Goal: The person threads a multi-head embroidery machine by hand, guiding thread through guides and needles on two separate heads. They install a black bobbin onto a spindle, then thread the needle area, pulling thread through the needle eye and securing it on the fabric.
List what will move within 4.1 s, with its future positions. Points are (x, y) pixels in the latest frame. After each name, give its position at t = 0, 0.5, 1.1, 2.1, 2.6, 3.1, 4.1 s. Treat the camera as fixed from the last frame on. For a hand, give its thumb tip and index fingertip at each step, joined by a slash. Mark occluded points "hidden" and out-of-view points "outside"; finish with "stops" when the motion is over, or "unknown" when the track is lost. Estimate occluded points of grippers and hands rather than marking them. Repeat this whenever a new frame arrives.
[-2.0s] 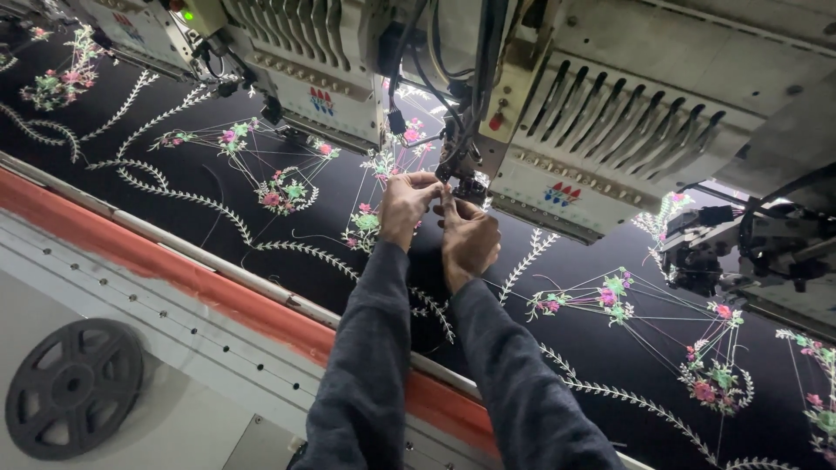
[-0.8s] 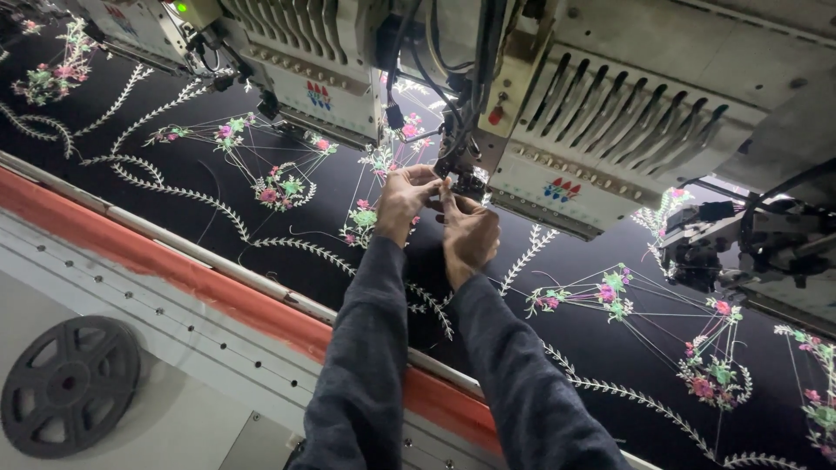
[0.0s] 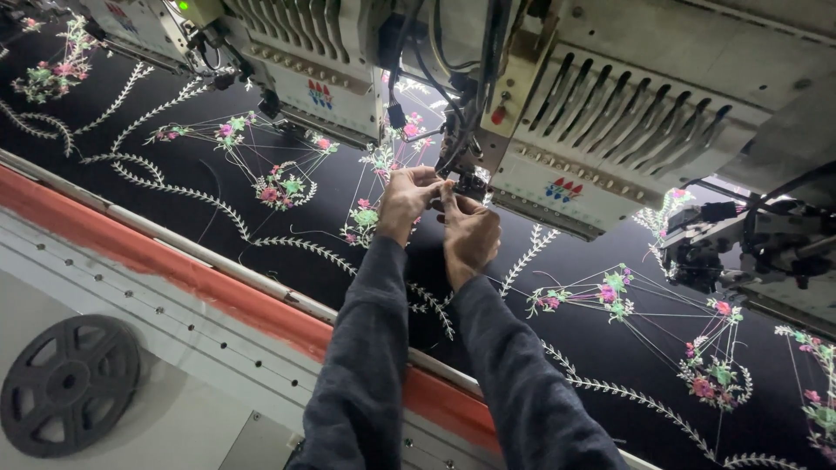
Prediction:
left hand: (448, 185)/(446, 175) (450, 185)/(446, 172) (446, 184)/(443, 169) (453, 187)/(448, 178) (453, 188)/(447, 178) (449, 187)/(442, 174) (456, 201)/(459, 184)
right hand: (444, 186)/(448, 198) (446, 185)/(449, 196) (444, 185)/(449, 197) (447, 193)/(447, 194) (462, 208)/(467, 189) (460, 209)/(465, 188) (454, 211)/(455, 186)

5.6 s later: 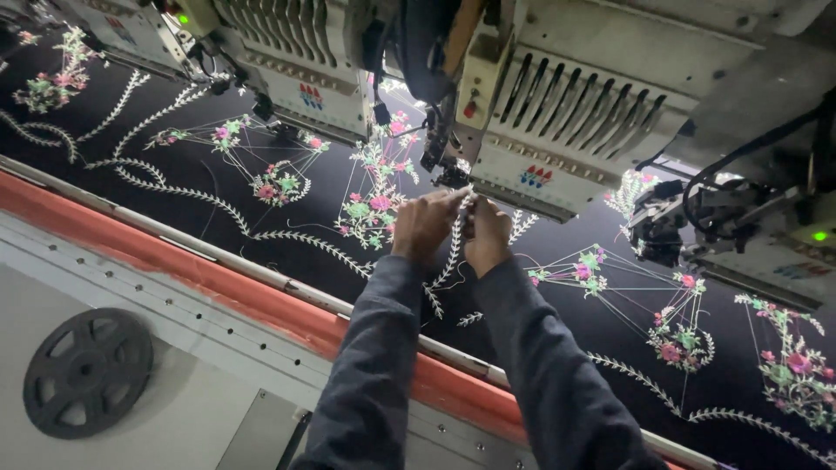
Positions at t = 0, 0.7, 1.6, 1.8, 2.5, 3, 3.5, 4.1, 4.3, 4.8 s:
left hand: (457, 202)/(469, 189) (450, 209)/(467, 185) (445, 271)/(455, 245) (470, 359)/(470, 330) outside unknown
right hand: (470, 197)/(467, 204) (470, 194)/(468, 201) (510, 355)/(503, 346) outside outside unknown

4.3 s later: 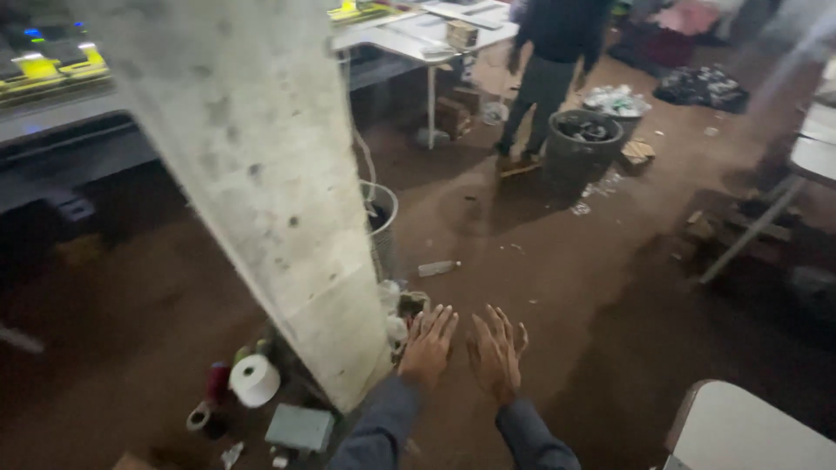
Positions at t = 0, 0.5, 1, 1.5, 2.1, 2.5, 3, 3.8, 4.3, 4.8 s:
left hand: (444, 342)/(456, 314) (560, 310)/(570, 291) (690, 360)/(720, 344) outside outside outside outside unknown
right hand: (470, 337)/(473, 318) (578, 315)/(597, 306) (713, 362)/(741, 367) outside outside outside unknown

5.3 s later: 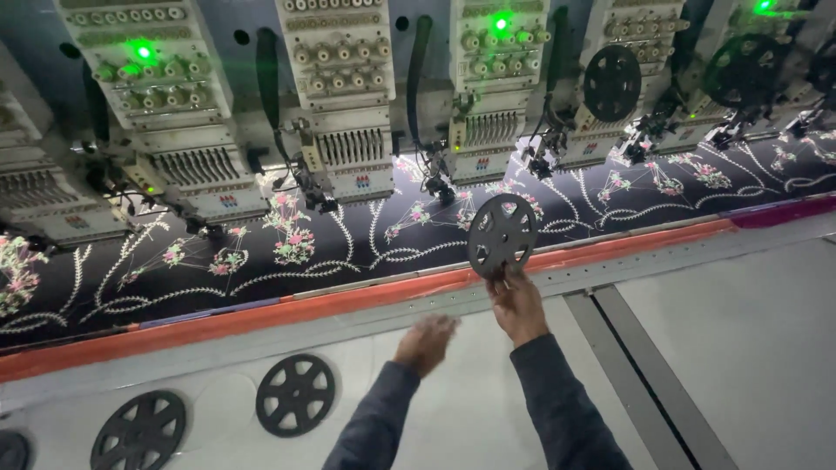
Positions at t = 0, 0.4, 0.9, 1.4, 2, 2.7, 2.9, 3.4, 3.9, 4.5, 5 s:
black spoked plastic reel (bobbin): (503, 236) (474, 242) (478, 253) (486, 236) (451, 207) (424, 124) (433, 102) (442, 92) (456, 85) stops
left hand: (453, 331)/(458, 320) (453, 266)/(445, 259) (427, 296)/(429, 278) (457, 343)/(460, 343) (455, 232)/(454, 230) (428, 129)/(428, 131) (440, 104)/(438, 109) (448, 87)/(444, 93) (452, 96)/(449, 86) (456, 88)/(455, 91) (454, 93)/(448, 95)
right hand: (505, 264)/(505, 252) (475, 266)/(481, 248) (500, 250)/(499, 238) (495, 254)/(488, 238) (460, 230)/(449, 227) (462, 90)/(465, 89) (446, 91)/(451, 98) (447, 95)/(450, 88) (450, 82)/(463, 71) (461, 55)/(471, 62) (469, 149)/(465, 138)

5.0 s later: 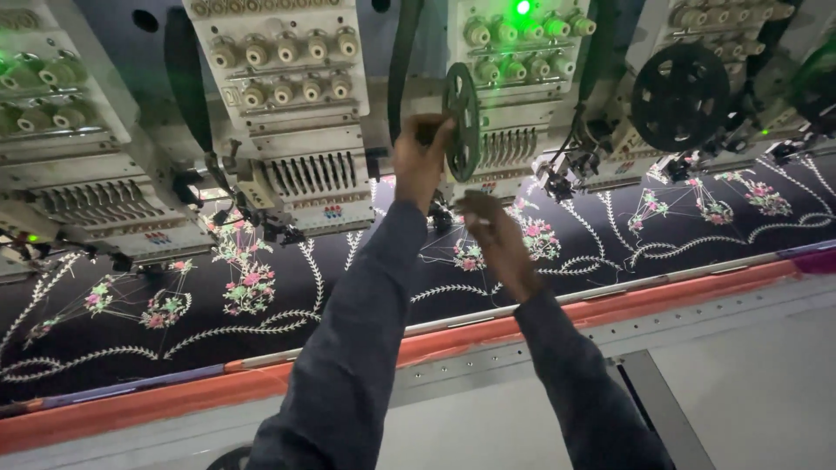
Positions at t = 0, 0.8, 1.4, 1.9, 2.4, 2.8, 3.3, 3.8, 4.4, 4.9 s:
left hand: (451, 124)/(443, 123) (460, 257)/(462, 252) (453, 212)/(455, 201) (467, 202)/(474, 200) (465, 217)/(475, 217) (467, 229)/(477, 225) (468, 240)/(474, 236) (468, 253)/(473, 247) (449, 265)/(450, 259) (456, 255)/(456, 250)
right hand: (470, 212)/(466, 191) (464, 235)/(451, 238) (459, 257)/(454, 248) (480, 201)/(483, 185) (469, 155)/(472, 155) (481, 126)/(480, 131) (478, 86)/(489, 121) (492, 158)/(489, 172) (456, 254)/(454, 247) (446, 274)/(441, 268)

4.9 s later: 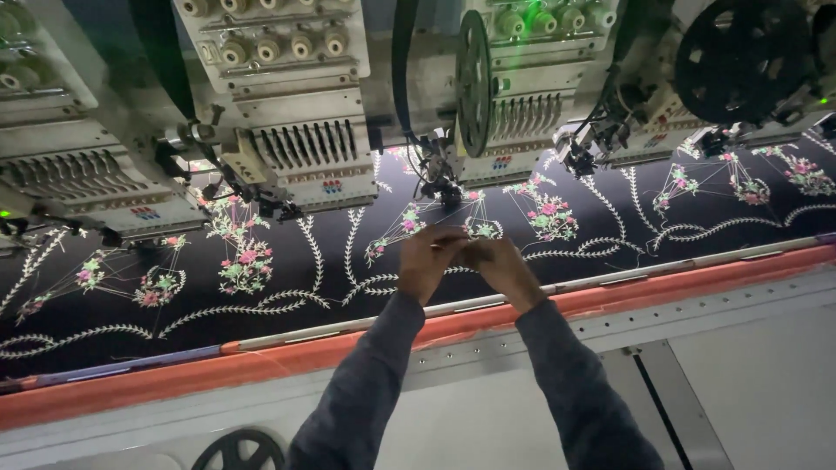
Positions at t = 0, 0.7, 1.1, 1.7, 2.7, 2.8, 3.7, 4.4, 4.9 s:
left hand: (465, 239)/(465, 232) (441, 242)/(443, 236) (428, 233)/(432, 229) (432, 234)/(435, 229) (425, 226)/(422, 220) (424, 227)/(422, 222) (415, 192)/(411, 190) stops
right hand: (454, 259)/(448, 252) (402, 163)/(429, 172) (414, 163)/(436, 187) (428, 179)/(438, 179) (427, 236)/(425, 234) (427, 235)/(425, 235) (439, 203)/(438, 205) stops

